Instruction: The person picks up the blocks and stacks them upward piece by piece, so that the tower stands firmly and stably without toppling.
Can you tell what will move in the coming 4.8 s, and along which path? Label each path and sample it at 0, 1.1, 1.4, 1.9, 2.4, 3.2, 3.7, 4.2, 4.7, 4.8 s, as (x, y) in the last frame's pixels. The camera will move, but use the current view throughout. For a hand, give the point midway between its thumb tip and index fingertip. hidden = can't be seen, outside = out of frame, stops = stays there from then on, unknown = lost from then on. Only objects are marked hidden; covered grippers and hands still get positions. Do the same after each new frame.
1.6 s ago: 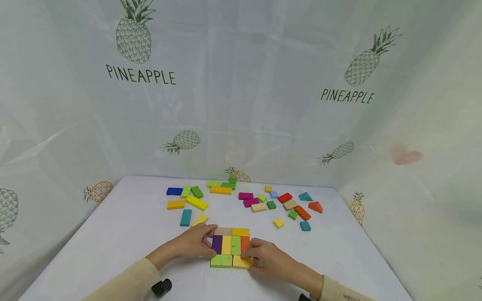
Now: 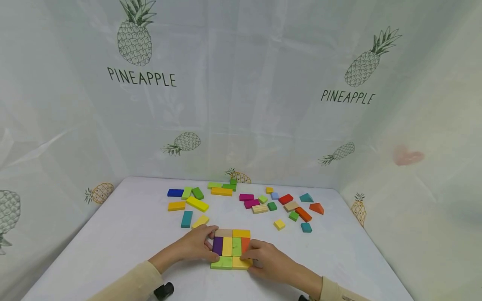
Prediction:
natural wood rectangular block: (260, 209) (260, 209) (259, 210) (257, 212) (253, 215) (253, 221) (244, 245) stops
right hand: (244, 270) (260, 220) (261, 215) (259, 217) (252, 220) (250, 225) (240, 248) stops

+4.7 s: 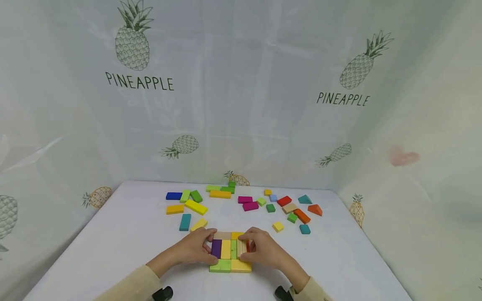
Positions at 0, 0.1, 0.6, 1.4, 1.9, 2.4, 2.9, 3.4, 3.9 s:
pale yellow rectangular block: (199, 225) (199, 225) (199, 225) (202, 228) (211, 234) (222, 247) stops
left hand: (217, 250) (217, 249) (207, 231) (203, 233) (213, 239) (225, 253) (225, 252) (225, 241) (219, 205)

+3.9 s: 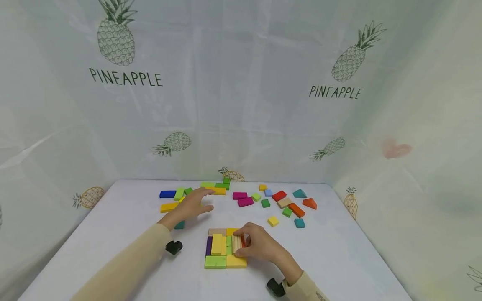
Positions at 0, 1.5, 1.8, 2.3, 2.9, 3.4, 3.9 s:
long orange-yellow block: (216, 191) (211, 200) (209, 202) (210, 208) (221, 222) (225, 232) (227, 235)
left hand: (213, 202) (209, 202) (206, 204) (208, 211) (220, 226) (225, 236) (227, 239)

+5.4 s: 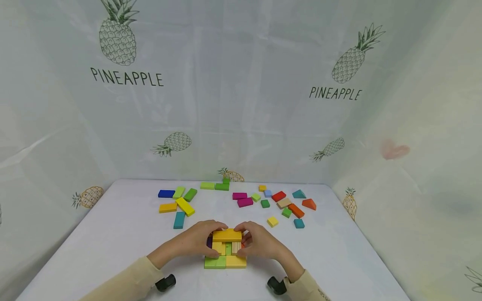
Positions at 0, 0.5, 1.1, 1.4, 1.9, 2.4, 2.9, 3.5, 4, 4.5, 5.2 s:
long bright yellow block: (185, 207) (185, 207) (185, 207) (185, 207) (186, 207) (190, 210) (198, 213) (204, 213) (215, 226) (226, 242) (227, 246)
left hand: (225, 246) (225, 247) (218, 235) (204, 217) (190, 210) (193, 214) (196, 216) (202, 216) (214, 231) (225, 246) (226, 249)

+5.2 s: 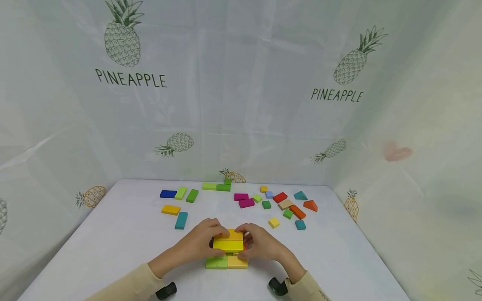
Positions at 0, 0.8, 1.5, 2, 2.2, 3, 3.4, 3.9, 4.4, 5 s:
light green rectangular block: (209, 186) (209, 186) (209, 186) (209, 186) (209, 186) (209, 186) (209, 186) (213, 189) (212, 196) (210, 204)
left hand: (227, 249) (223, 249) (224, 249) (224, 248) (222, 231) (212, 192) (212, 193) (212, 195) (209, 199) (210, 209)

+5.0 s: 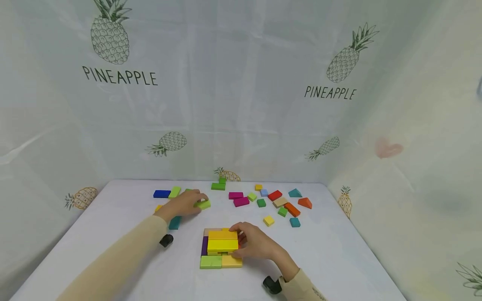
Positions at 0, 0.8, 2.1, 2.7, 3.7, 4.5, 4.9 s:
light green rectangular block: (203, 204) (204, 214) (220, 235) (222, 239) (228, 238) stops
left hand: (204, 209) (205, 217) (223, 239) (222, 242) (226, 242) (224, 231) (218, 202)

